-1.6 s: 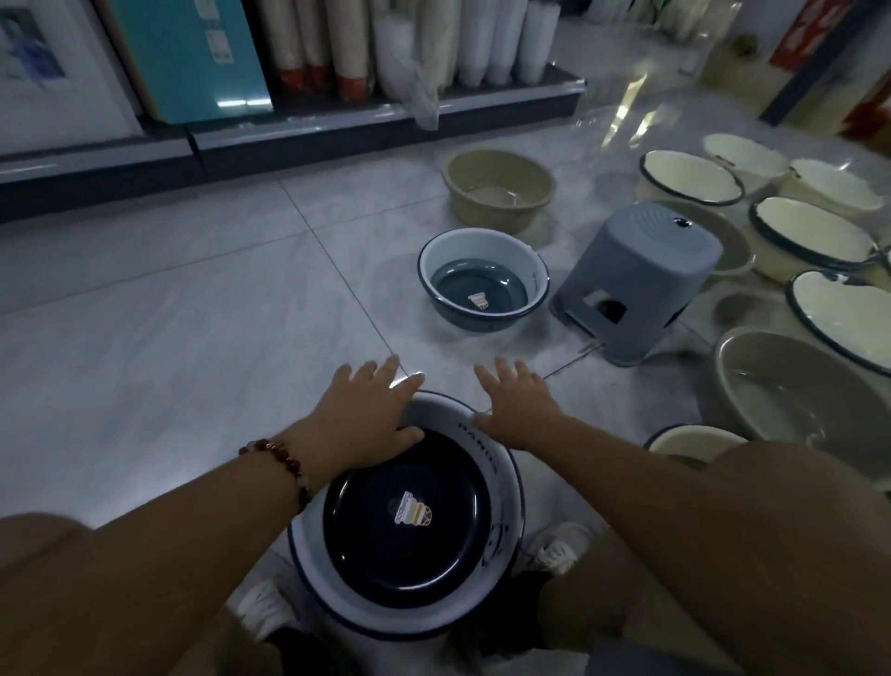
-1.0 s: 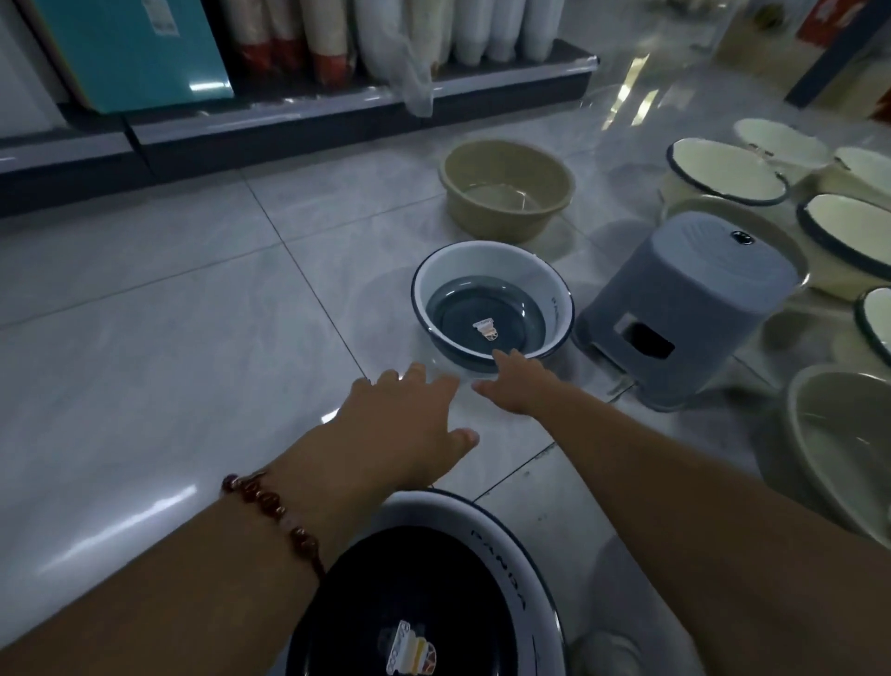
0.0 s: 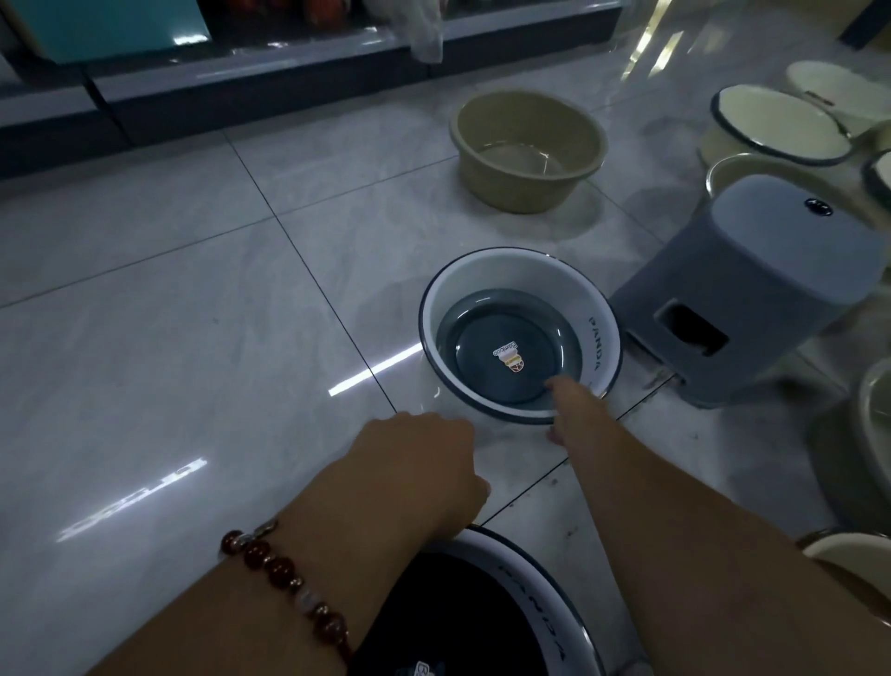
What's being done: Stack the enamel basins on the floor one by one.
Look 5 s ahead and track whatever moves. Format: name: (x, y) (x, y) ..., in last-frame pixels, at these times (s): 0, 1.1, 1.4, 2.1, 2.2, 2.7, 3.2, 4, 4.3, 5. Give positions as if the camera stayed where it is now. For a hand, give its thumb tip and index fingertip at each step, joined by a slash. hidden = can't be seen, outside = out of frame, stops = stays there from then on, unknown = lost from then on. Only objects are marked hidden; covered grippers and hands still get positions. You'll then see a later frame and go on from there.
blue and white panda basin: (519, 336) (615, 381) (605, 497) outside outside outside outside (605, 613) stops
left hand: (485, 468)/(472, 428) (469, 655)/(435, 522) outside/(366, 581) outside outside outside outside outside outside outside
right hand: (552, 385)/(563, 404) (779, 447)/(807, 460) outside outside outside outside outside outside outside outside

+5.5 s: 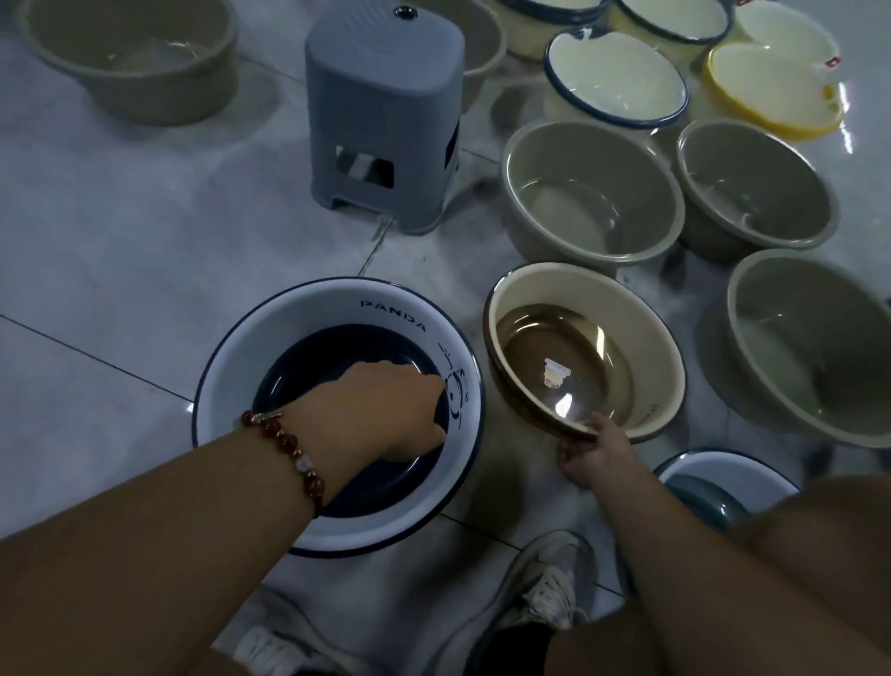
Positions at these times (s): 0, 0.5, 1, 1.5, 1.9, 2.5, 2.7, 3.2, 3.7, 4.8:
brown and cream panda basin: (582, 353) (626, 361) (581, 356) (452, 378) (353, 395) (345, 410) (347, 410) (437, 395) (502, 396) (502, 396)
blue and white panda basin: (717, 495) (717, 495) (717, 495) (717, 495) (717, 495) (717, 495) (717, 495) (717, 495) (717, 495) (753, 594)
left hand: (447, 425)/(440, 389) (425, 423)/(420, 413) (437, 448)/(415, 397) (264, 437)/(261, 378) (187, 454)/(181, 407) (212, 476)/(206, 451) (225, 478)/(219, 464) (356, 484)/(359, 457) (650, 554)/(658, 470) (550, 531)/(566, 460)
right hand: (579, 411)/(575, 417) (649, 410)/(652, 415) (734, 387)/(718, 382) (636, 377)/(608, 355) (507, 413)/(499, 379) (464, 434)/(471, 402) (468, 432)/(471, 402) (561, 420)/(563, 409) (690, 557)/(713, 525) (652, 596)/(622, 589)

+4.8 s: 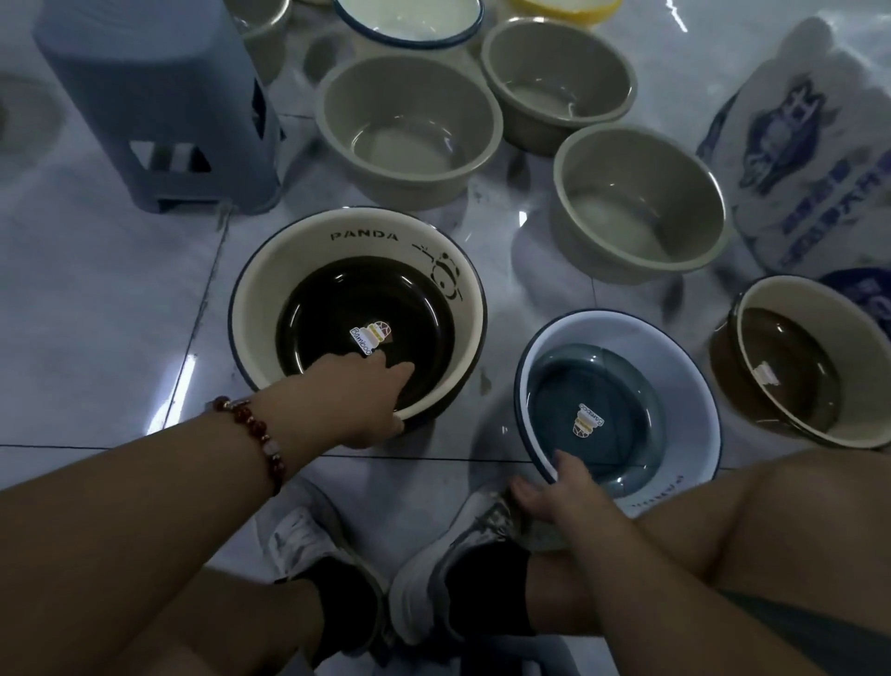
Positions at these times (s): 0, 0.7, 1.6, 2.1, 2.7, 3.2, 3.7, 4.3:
blue and white panda basin: (617, 414) (636, 385) (539, 255) (376, 275) (333, 273) (360, 311) (394, 326) (527, 374)
left hand: (405, 418)/(413, 357) (429, 384)/(431, 350) (351, 283)/(363, 318) (245, 314)/(241, 322) (230, 329)/(222, 334) (274, 356)/(255, 359) (308, 381)/(288, 389) (439, 397)/(394, 385)
right hand: (541, 447)/(520, 453) (621, 435)/(626, 431) (645, 341)/(664, 343) (521, 323)/(529, 317) (453, 278)/(459, 277) (465, 342)/(464, 341) (483, 357)/(490, 348) (607, 429)/(608, 430)

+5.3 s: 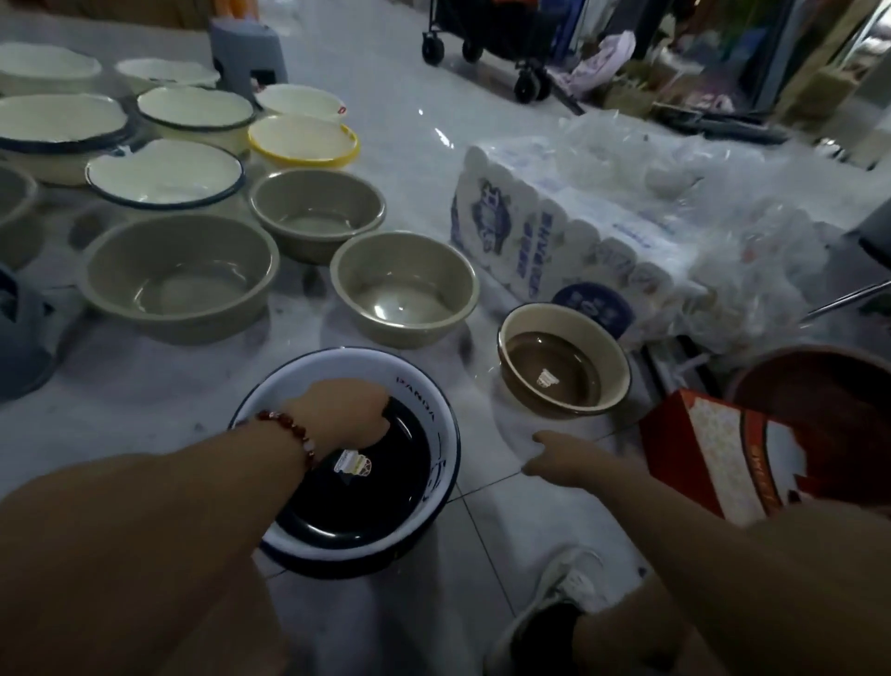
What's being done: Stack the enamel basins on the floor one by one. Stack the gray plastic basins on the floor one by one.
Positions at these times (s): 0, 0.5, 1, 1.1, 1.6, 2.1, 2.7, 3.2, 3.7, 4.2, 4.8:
brown and cream panda basin: (562, 360) (562, 360) (580, 368) (579, 374) (556, 429) (557, 416) (508, 312) (351, 386) (361, 454) (375, 500) (368, 488)
left hand: (377, 419)/(371, 425) (444, 407)/(440, 407) (451, 401)/(443, 406) (447, 400)/(440, 406) (441, 392)/(430, 394) (426, 403)/(414, 409) (396, 350)/(388, 378) (243, 442)/(243, 446) (258, 493)/(233, 499) (274, 483)/(255, 446) (343, 370)/(324, 336)
right hand: (520, 465)/(537, 430) (499, 419)/(514, 406) (508, 406)/(535, 396) (514, 399)/(533, 400) (522, 464)/(526, 471) (545, 429)/(533, 434) (554, 353)/(552, 356) (433, 410)/(441, 410) (428, 513)/(449, 461) (437, 516)/(473, 443) (394, 388)/(412, 378)

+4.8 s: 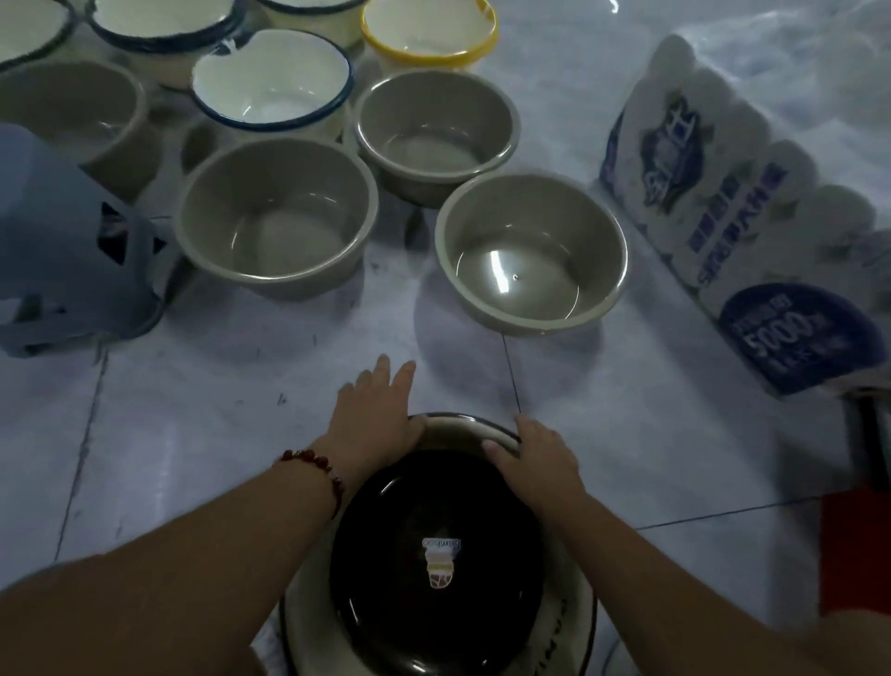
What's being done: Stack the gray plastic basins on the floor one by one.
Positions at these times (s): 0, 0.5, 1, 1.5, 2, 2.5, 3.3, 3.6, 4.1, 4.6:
brown and cream panda basin: (439, 555) (447, 520) (447, 520) (447, 520) hidden hidden hidden hidden hidden hidden
gray plastic basin: (532, 252) (532, 252) (532, 252) (532, 252) (530, 248) (560, 135) (440, 64) (441, 101) (438, 133) (440, 131)
left hand: (426, 411)/(409, 354) outside outside (551, 119)/(531, 111) (453, 238)/(448, 227) (455, 114)/(454, 108) (370, 77)/(355, 75) (379, 100)/(363, 114) (367, 133)/(369, 135) (371, 134)/(367, 136)
right hand: (489, 439)/(515, 416) (714, 89)/(757, 134) outside (725, 160)/(722, 162) (595, 270)/(605, 295) (631, 113)/(641, 162) (517, 50)/(529, 64) (517, 98)/(529, 97) (500, 138)/(513, 148) (512, 137)/(511, 136)

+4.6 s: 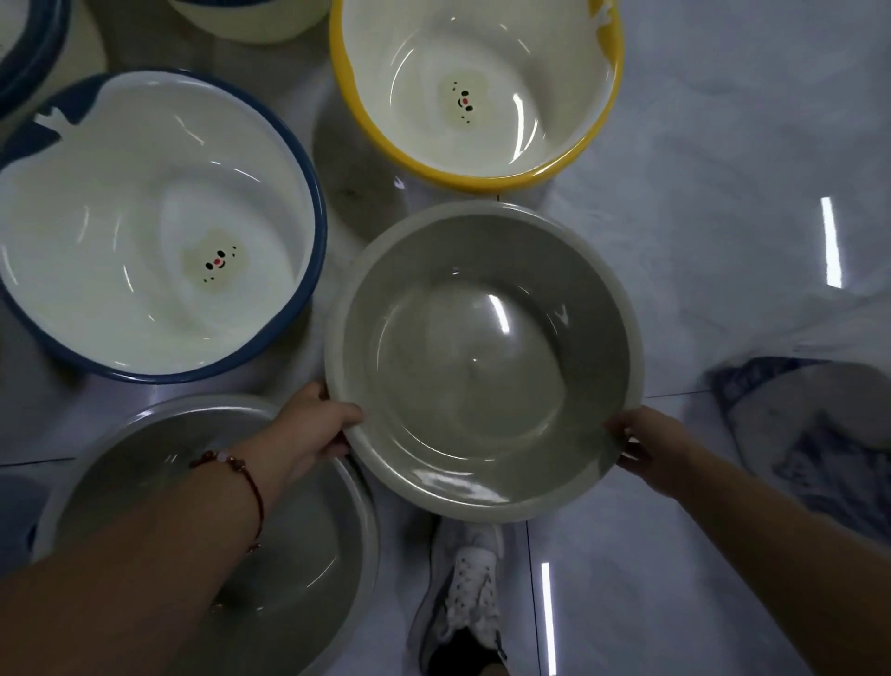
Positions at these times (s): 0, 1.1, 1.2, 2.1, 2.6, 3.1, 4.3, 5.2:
gray plastic basin: (484, 360) (243, 546) (262, 555) (294, 548) (294, 548) (294, 548) (294, 548) hidden
gray plastic basin: outside outside outside outside outside outside outside (177, 670)
left hand: (364, 415)/(356, 397) outside outside outside outside outside outside outside
right hand: (611, 431)/(608, 416) (324, 658)/(323, 633) (335, 667)/(351, 628) outside outside outside outside outside

